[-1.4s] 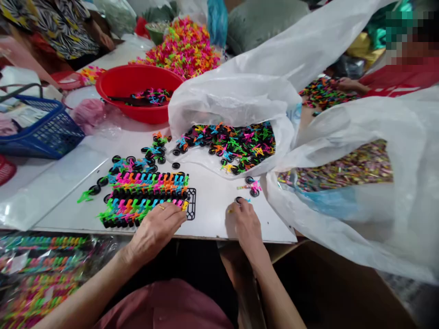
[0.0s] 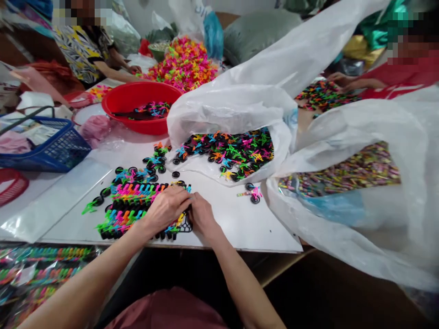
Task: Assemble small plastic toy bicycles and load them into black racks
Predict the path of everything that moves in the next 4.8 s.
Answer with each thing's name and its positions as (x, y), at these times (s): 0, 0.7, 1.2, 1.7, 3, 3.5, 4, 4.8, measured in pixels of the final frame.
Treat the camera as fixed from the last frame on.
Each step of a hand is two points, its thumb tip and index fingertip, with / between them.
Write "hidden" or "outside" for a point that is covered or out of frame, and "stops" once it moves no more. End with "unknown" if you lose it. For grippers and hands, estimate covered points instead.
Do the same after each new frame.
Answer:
pink toy bicycle: (253, 193) (253, 194) (220, 209) (193, 220) (189, 222) stops
left hand: (197, 199)/(195, 200) (191, 197)/(191, 197) (180, 234)/(190, 232) (191, 234)/(194, 222) (192, 200)/(193, 201) (186, 203)/(195, 200) (184, 202)/(195, 199) (308, 190)/(305, 185)
right hand: (195, 204)/(191, 201) (251, 204)/(243, 200) (221, 213)/(224, 216) (193, 229)/(190, 224) (197, 213)/(194, 210) (193, 206)/(188, 204) (235, 173)/(230, 173) (237, 210)/(240, 196)

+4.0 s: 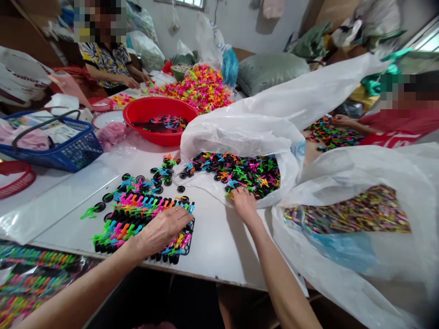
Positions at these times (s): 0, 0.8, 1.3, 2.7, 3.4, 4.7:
yellow and green toy bicycle: (232, 193) hidden hidden (237, 248) (239, 233) (241, 221)
wrapped candy stick: hidden hidden (310, 212) (231, 248) (234, 234) (233, 227)
wrapped candy stick: hidden hidden hidden (228, 245) (228, 235) (204, 195)
left hand: (185, 222)/(196, 221) (310, 224)/(306, 218) (305, 221)/(306, 217) (237, 256)/(233, 252) (242, 239)/(242, 236) (211, 202)/(211, 196)
right hand: (238, 196)/(233, 196) (238, 236)/(242, 221) unknown

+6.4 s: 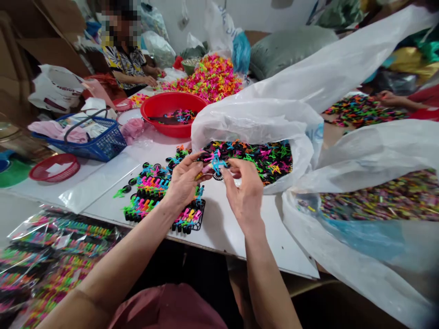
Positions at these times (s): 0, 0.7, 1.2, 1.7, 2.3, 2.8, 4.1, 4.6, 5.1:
yellow and green toy bicycle: (247, 200) (247, 200) (247, 200) (247, 200) (247, 200) (250, 198) (214, 219) (200, 216) (198, 220)
blue and pink toy bicycle: (217, 164) (217, 196) (207, 198) (206, 194) (206, 188) stops
wrapped candy stick: (239, 205) (239, 205) (239, 205) (239, 205) (239, 205) hidden (202, 221) hidden hidden
wrapped candy stick: (205, 171) (206, 198) hidden hidden hidden hidden hidden hidden hidden
left hand: (208, 164)/(206, 154) (200, 196)/(208, 197) (206, 202)/(212, 191) (195, 190)/(204, 178) (207, 198)/(212, 196) (205, 199)/(210, 199) (194, 220)/(203, 217) (201, 229)/(203, 228) (204, 210)/(205, 205)
right hand: (226, 173)/(226, 168) (207, 202)/(207, 203) (207, 205)/(204, 203) (207, 203)/(204, 202) (207, 203)/(203, 200) (233, 203)/(232, 200) (204, 225)/(202, 224) (203, 227)/(197, 225) (210, 214)/(207, 209)

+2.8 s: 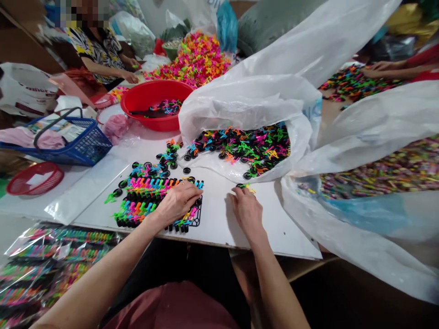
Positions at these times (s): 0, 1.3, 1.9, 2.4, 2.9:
black rack of toy bicycles: (159, 204) (159, 204) (159, 204) (159, 204) (157, 214)
yellow and green toy bicycle: (246, 189) (211, 217) (196, 215) (192, 221) hidden
blue and pink toy bicycle: (200, 186) (200, 186) (200, 186) (200, 186) (199, 195)
left hand: (199, 197)/(204, 196) (188, 221)/(197, 217) (198, 229)/(200, 227) (197, 210)/(199, 204) (199, 207)/(200, 207)
right hand: (230, 196)/(228, 193) (201, 224)/(199, 223) (201, 225)/(194, 224) (206, 211)/(203, 206) (200, 209)/(196, 205)

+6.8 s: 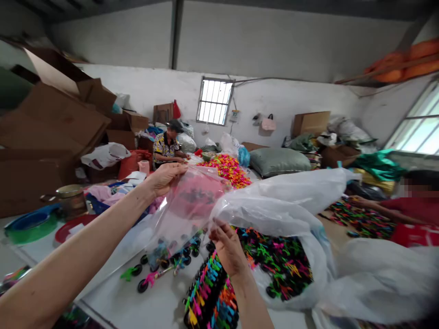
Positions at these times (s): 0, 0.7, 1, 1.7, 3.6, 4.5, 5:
clear plastic packaging bag: (187, 210) (229, 225) (274, 285) (272, 244) (121, 247) (83, 276) (92, 271)
left hand: (190, 169)/(184, 172) (215, 192)/(212, 192) (276, 229)/(273, 202) (262, 219)/(271, 215) (80, 266)/(87, 264) (103, 276)/(112, 267) (103, 271)/(111, 264)
right hand: (218, 228)/(216, 222) (273, 223)/(266, 236) (264, 231)/(273, 238) (306, 275)/(300, 267) (159, 222)/(154, 223) (86, 234)/(83, 236) (85, 225)/(87, 227)

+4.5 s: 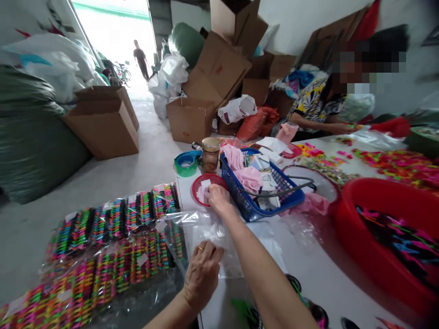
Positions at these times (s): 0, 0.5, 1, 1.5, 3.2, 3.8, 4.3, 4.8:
clear plastic packaging bag: (202, 239) (209, 243) (198, 240) outside hidden hidden hidden hidden
left hand: (216, 259)/(224, 255) (217, 255)/(224, 251) (229, 256)/(225, 253) unknown

